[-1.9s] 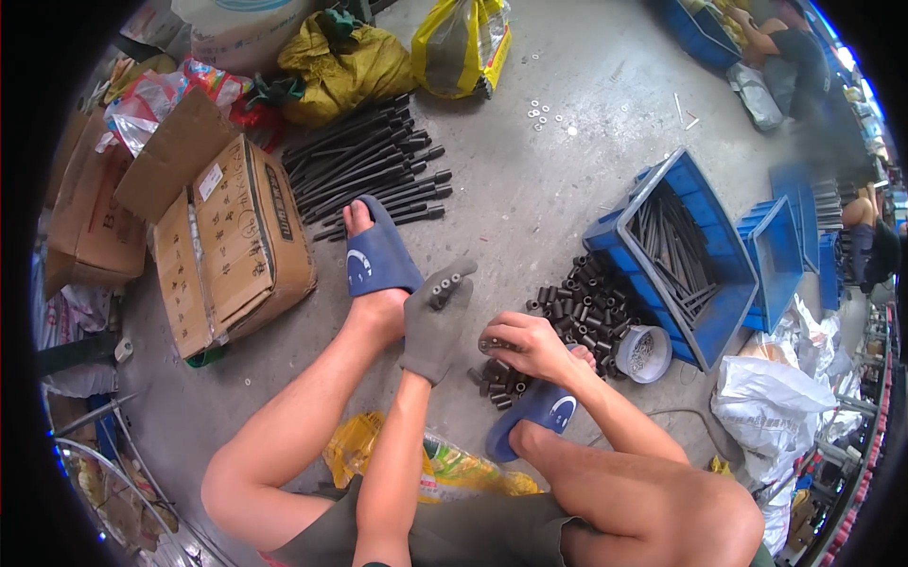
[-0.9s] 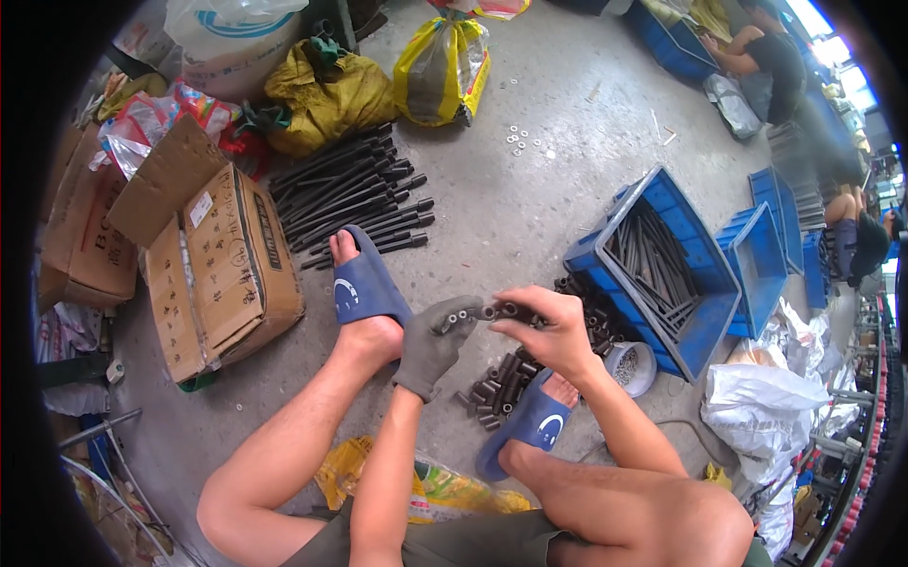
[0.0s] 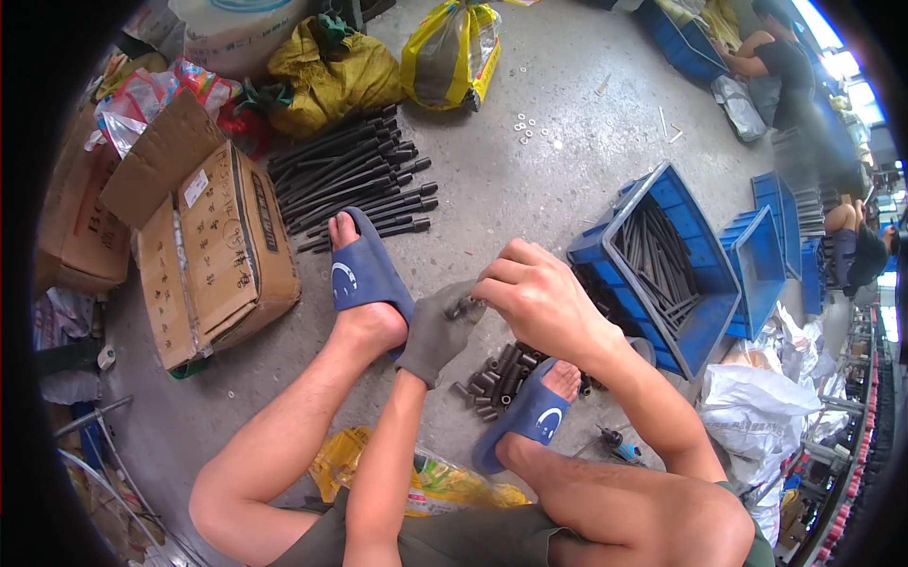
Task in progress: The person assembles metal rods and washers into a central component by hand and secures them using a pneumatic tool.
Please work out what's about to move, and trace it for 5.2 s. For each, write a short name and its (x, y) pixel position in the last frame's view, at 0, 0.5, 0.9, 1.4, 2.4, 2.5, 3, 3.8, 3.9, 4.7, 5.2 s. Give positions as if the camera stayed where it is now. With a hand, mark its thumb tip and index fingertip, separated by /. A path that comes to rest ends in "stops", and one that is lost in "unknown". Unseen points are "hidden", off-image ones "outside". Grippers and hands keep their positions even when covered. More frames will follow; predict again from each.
bunch of black metal rods: (457, 309) (464, 304) (458, 312) (455, 312) (486, 297) (468, 295) (481, 311) (525, 326) (524, 324) (518, 324) (436, 321)
handful of short black sleeves: (475, 302) (492, 295) (474, 305) (466, 304) (488, 295) (469, 292) (482, 309) (526, 324) (525, 322) (521, 322) (438, 318)
pinch of small silver screws: hidden hidden hidden hidden hidden hidden (632, 360) (540, 326) (537, 326) (515, 331) hidden
left hand: (480, 311)/(484, 288) (480, 307)/(483, 285) (480, 314)/(485, 294) (473, 315)/(478, 294) (519, 288)/(495, 290) (505, 280)/(483, 291) (517, 296)/(507, 294) (546, 328)/(537, 291) (547, 328)/(539, 291) (551, 332)/(541, 300) (468, 316)/(459, 295)
right hand: (489, 309)/(482, 292) (521, 323)/(517, 315) (486, 313)/(489, 301) (472, 323)/(468, 302) (609, 376)/(613, 364) (610, 373)/(613, 363) (633, 364)/(630, 358) (547, 331)/(542, 324) (545, 331)/(542, 320) (519, 339)/(525, 319) (612, 432)/(606, 432)

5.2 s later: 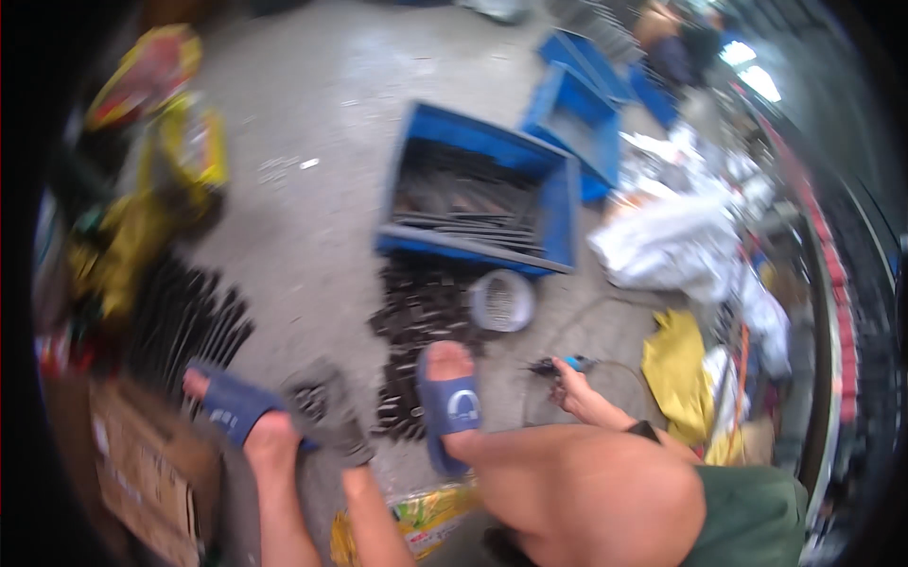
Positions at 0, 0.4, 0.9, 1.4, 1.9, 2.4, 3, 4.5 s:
bunch of black metal rods: (312, 401) (307, 389) (303, 376) (363, 356) (366, 345) (372, 340) (369, 342) (362, 330)
handful of short black sleeves: (312, 398) (307, 387) (304, 373) (363, 354) (366, 343) (373, 338) (370, 340) (368, 325)
blue and silver pneumatic tool: (563, 367) (555, 377) (573, 295) (429, 293) (448, 315) (424, 284) (463, 301) (454, 284)
left hand: (333, 378)/(312, 369) (329, 360)/(317, 356) (325, 350)/(317, 346) (392, 345)/(370, 340) (396, 336)/(372, 326) (398, 324)/(377, 324) (399, 325)/(372, 335) (389, 313)/(364, 317)
right hand: (551, 361)/(547, 364) (561, 360)/(555, 369) (586, 269)/(575, 257) (369, 317)/(360, 248) (371, 345)/(366, 281) (356, 317)/(344, 265) (376, 336)/(371, 270) (372, 320)/(362, 233)

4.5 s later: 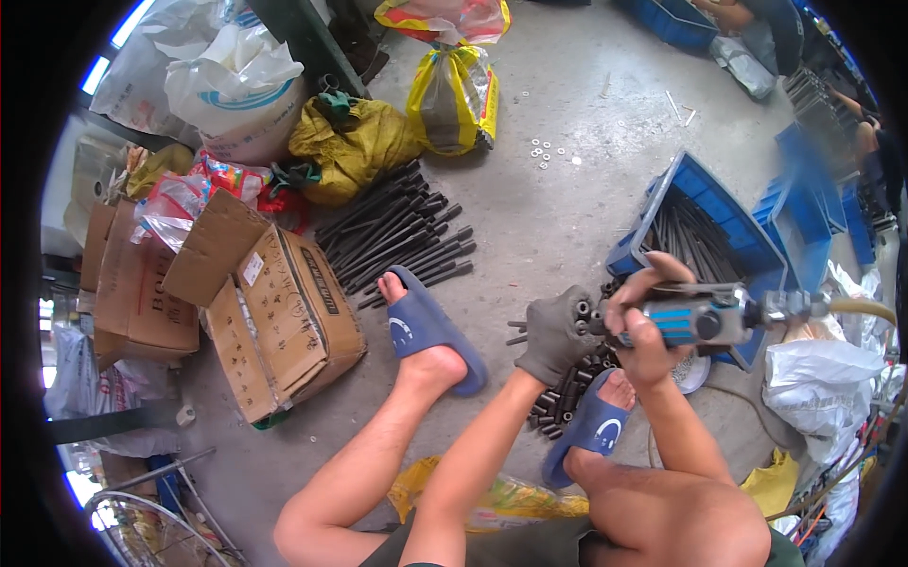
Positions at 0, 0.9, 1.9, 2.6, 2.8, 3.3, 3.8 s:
bunch of black metal rods: (579, 319) (414, 223) hidden hidden hidden hidden hidden
blue and silver pneumatic tool: (687, 320) (711, 434) (683, 444) stops
bunch of black metal rods: hidden hidden (683, 247) (494, 314) (516, 324) stops
left hand: (609, 317)/(586, 308) (426, 223)/(415, 193) (552, 324)/(548, 302) (521, 315)/(526, 306) (530, 329)/(535, 317) stops
right hand: (631, 316)/(650, 244) (628, 551)/(626, 505) (677, 258)/(688, 250) (605, 339)/(608, 324) (568, 381)/(564, 365) (563, 383)/(560, 374) (539, 399)/(541, 393)

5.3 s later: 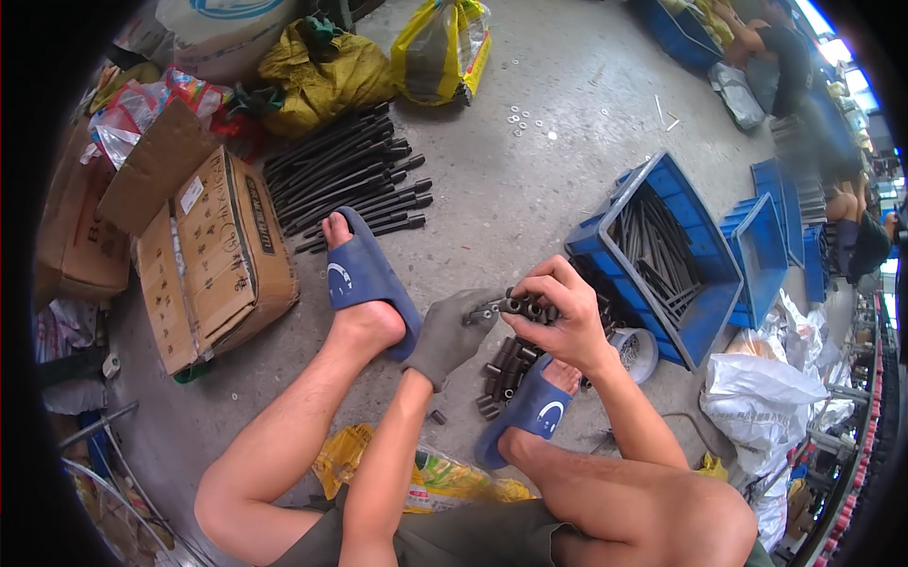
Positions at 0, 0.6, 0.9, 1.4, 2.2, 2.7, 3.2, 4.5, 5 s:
left hand: (492, 313)/(501, 292) (493, 319)/(497, 294) (490, 320)/(496, 297) (495, 317)/(506, 299) (495, 320)/(507, 294) (491, 316)/(506, 295) (492, 323)/(511, 302) (489, 318)/(505, 294) (486, 327)/(495, 310)
right hand: (509, 316)/(517, 291) (521, 315)/(519, 286) (517, 321)/(514, 296) (526, 309)/(525, 292) (517, 318)/(510, 302) (536, 305)/(529, 290) (536, 315)/(532, 299) (523, 311)/(517, 286) (506, 330)/(514, 322)

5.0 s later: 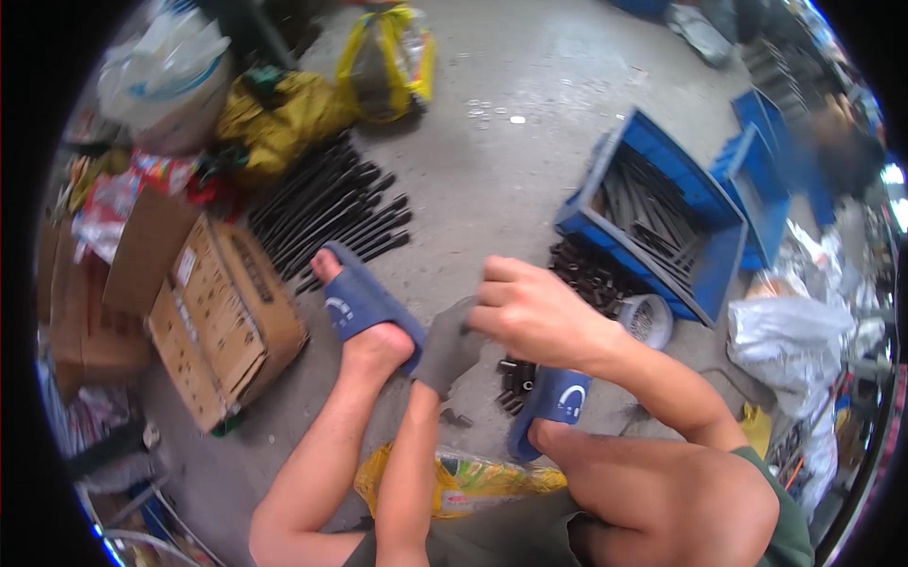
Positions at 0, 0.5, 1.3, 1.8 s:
bunch of black metal rods: (467, 329) (457, 318) (438, 296) (461, 328)
handful of short black sleeves: hidden hidden (438, 293) (461, 325)
left hand: (484, 328)/(488, 310) (421, 312)/(417, 296) (470, 274)/(457, 288) (495, 305)/(485, 310)
right hand: (493, 334)/(498, 325) (427, 345)/(427, 331) (615, 319)/(622, 307) (631, 321)/(635, 314)

